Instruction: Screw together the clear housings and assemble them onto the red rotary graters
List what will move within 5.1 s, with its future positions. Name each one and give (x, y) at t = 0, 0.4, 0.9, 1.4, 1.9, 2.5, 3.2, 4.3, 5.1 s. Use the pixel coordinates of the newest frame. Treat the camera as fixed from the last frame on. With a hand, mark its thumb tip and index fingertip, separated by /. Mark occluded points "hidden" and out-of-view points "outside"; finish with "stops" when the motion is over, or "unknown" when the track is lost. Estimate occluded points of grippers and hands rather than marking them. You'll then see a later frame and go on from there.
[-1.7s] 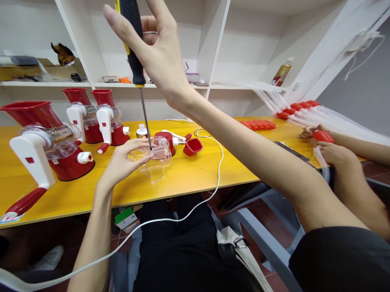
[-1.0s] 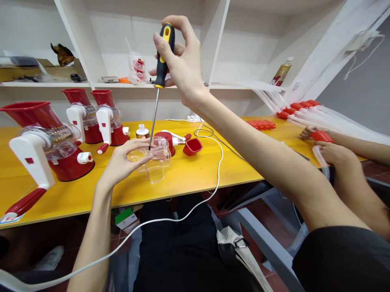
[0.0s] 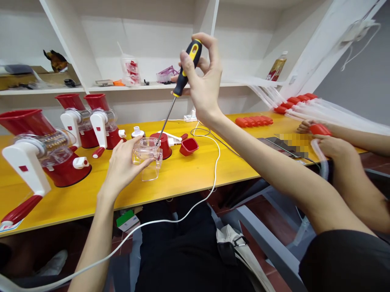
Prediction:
black and yellow screwdriver: (177, 92) (178, 100) (179, 101) (197, 93) (216, 132) (215, 137) (216, 136) (189, 110) (194, 106)
clear plastic grater housing: (148, 158) (148, 158) (149, 162) (148, 164) (149, 163) (152, 162) (150, 164) (153, 164) (154, 165)
left hand: (153, 158)/(144, 136) (153, 155)/(144, 137) (150, 155)/(144, 141) (154, 164)/(147, 144) (154, 164)/(152, 146) (159, 166)/(154, 146) (158, 165)/(150, 142) (165, 164)/(149, 139) (154, 159)/(150, 143)
right hand: (180, 52)/(192, 42) (185, 66)/(194, 57) (184, 61)/(194, 51) (222, 48)/(241, 34) (250, 120)/(256, 122) (250, 122)/(257, 121) (251, 121)/(261, 117) (206, 66)/(221, 54) (214, 65)/(223, 57)

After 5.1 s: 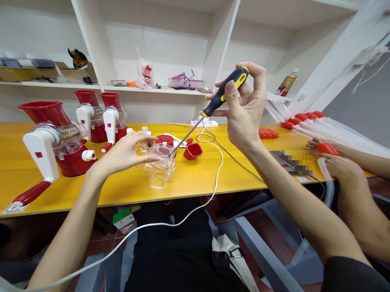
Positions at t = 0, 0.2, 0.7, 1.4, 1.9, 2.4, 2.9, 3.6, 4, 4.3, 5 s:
black and yellow screwdriver: (205, 114) (206, 114) (223, 93) (179, 96) (169, 93) (181, 92) (214, 89) (216, 134) (218, 140) (221, 139) (234, 138)
clear plastic grater housing: (160, 165) (159, 164) (164, 165) (163, 166) (164, 166) (165, 165) (164, 165) (165, 165) (167, 165) (167, 164) (170, 163)
left hand: (161, 159)/(158, 144) (164, 159)/(162, 146) (171, 159)/(162, 147) (164, 168)/(159, 146) (165, 168)/(160, 146) (165, 167)/(160, 147) (165, 166)/(160, 147) (165, 165)/(160, 147) (167, 164)/(161, 145) stops
right hand: (229, 79)/(237, 72) (230, 80)/(238, 75) (252, 49)/(266, 45) (181, 47)/(196, 28) (161, 45)/(170, 31) (186, 46)/(193, 41) (231, 54)/(240, 51) (225, 127)/(233, 116) (225, 136)/(234, 126) (229, 138)/(237, 129) (252, 133)/(267, 125)

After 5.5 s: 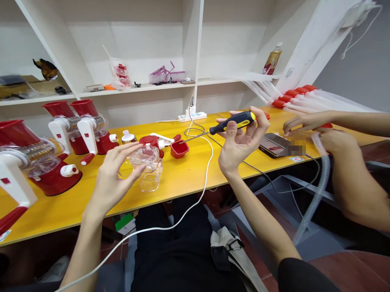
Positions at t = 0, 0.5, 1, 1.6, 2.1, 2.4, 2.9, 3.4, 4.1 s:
black and yellow screwdriver: (212, 131) (211, 132) (210, 132) (202, 119) (146, 104) (136, 103) (123, 84) (113, 93) (120, 95)
clear plastic grater housing: (147, 166) (139, 169) (135, 169) (129, 172) stops
left hand: (144, 166)/(143, 148) (143, 170)/(139, 158) (140, 170)/(141, 161) (129, 171)/(128, 153) stops
right hand: (232, 124)/(249, 111) (230, 124)/(245, 113) (229, 125)/(249, 113) (236, 100)/(258, 86) (147, 53)/(170, 33) (120, 45)/(148, 21) (91, 20)/(111, 3) (74, 30)/(90, 11) (97, 33)/(104, 11)

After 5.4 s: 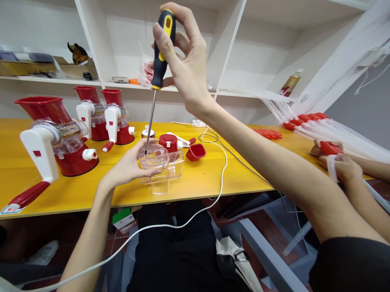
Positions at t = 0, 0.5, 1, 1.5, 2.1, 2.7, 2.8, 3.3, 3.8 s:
black and yellow screwdriver: (156, 85) (144, 96) (158, 100) (162, 101) (190, 84) (219, 105) stops
clear plastic grater housing: (160, 167) (159, 167) (161, 166) (162, 165) (160, 166) (161, 164) (160, 164) (164, 165) (167, 161)
left hand: (162, 170)/(158, 142) (162, 171)/(159, 145) (164, 170)/(160, 147) (166, 163)/(160, 145) (164, 164)/(160, 147) (163, 163)/(160, 146) (163, 163)/(160, 146) (166, 167)/(163, 145) (168, 174)/(167, 144)
right hand: (156, 28)/(161, 13) (135, 41)/(144, 38) (152, 55)/(165, 64) (159, 60)/(170, 69) (204, 29)/(212, 36) (248, 69)/(256, 68) (250, 69)/(257, 69) (253, 63)/(260, 63) (266, 48)/(277, 49)

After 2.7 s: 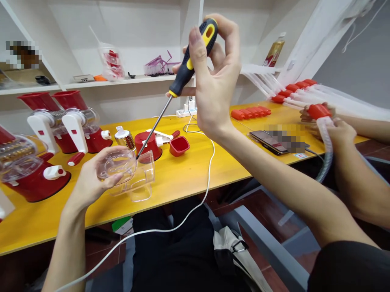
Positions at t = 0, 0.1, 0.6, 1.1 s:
black and yellow screwdriver: (174, 91) (174, 92) (174, 87) (157, 90)
left hand: (129, 172)/(126, 151) (128, 172)/(126, 151) (132, 176)/(128, 151) (137, 184)/(129, 149)
right hand: (191, 30)/(206, 28) (193, 28)/(207, 29) (192, 17)/(207, 18) unknown

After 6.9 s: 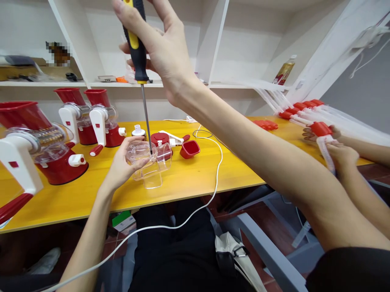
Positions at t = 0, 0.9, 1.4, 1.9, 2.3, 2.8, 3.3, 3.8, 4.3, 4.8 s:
black and yellow screwdriver: (141, 79) (141, 79) (160, 84) (161, 79) (181, 74) (212, 124) (220, 135) (237, 133) (237, 135) (230, 142)
clear plastic grater housing: (149, 162) (148, 163) (149, 162) (149, 162) (150, 162) (150, 161) (150, 161) (159, 159) (154, 162) (154, 164)
left hand: (152, 159)/(143, 140) (152, 160)/(143, 141) (153, 160)/(144, 140) (155, 159)/(146, 141) (155, 159)/(145, 141) (153, 157)/(144, 141) (153, 158)/(144, 141) (162, 161)/(150, 137) (160, 170)/(150, 138) (161, 171)/(155, 142)
right hand: outside outside (149, 30)/(156, 26) (153, 19)/(160, 11) (178, 12)/(194, 10) (220, 107)/(229, 97) (234, 124)/(245, 114) (268, 124)/(283, 123) (284, 128)/(296, 127) (277, 131)/(287, 128)

